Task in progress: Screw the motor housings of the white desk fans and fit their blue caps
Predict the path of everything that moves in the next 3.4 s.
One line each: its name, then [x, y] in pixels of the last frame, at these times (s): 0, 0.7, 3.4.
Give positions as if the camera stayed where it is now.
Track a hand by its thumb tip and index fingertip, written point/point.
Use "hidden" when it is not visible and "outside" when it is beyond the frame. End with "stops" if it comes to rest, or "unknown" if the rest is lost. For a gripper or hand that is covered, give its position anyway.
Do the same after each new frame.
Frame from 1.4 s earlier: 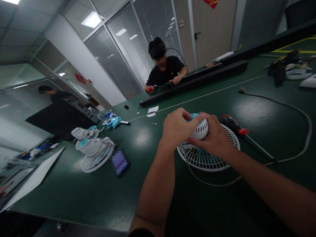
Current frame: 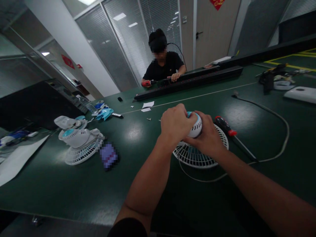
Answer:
white desk fan with blue cap: [199, 141] [197, 141] [204, 145]
red and black screwdriver: [232, 133] [232, 133] [196, 111]
left hand: [193, 113]/[186, 117] [189, 116]/[193, 117] [201, 121]/[201, 129]
right hand: [180, 137]/[193, 113] [180, 137]/[192, 113] [237, 111]/[227, 103]

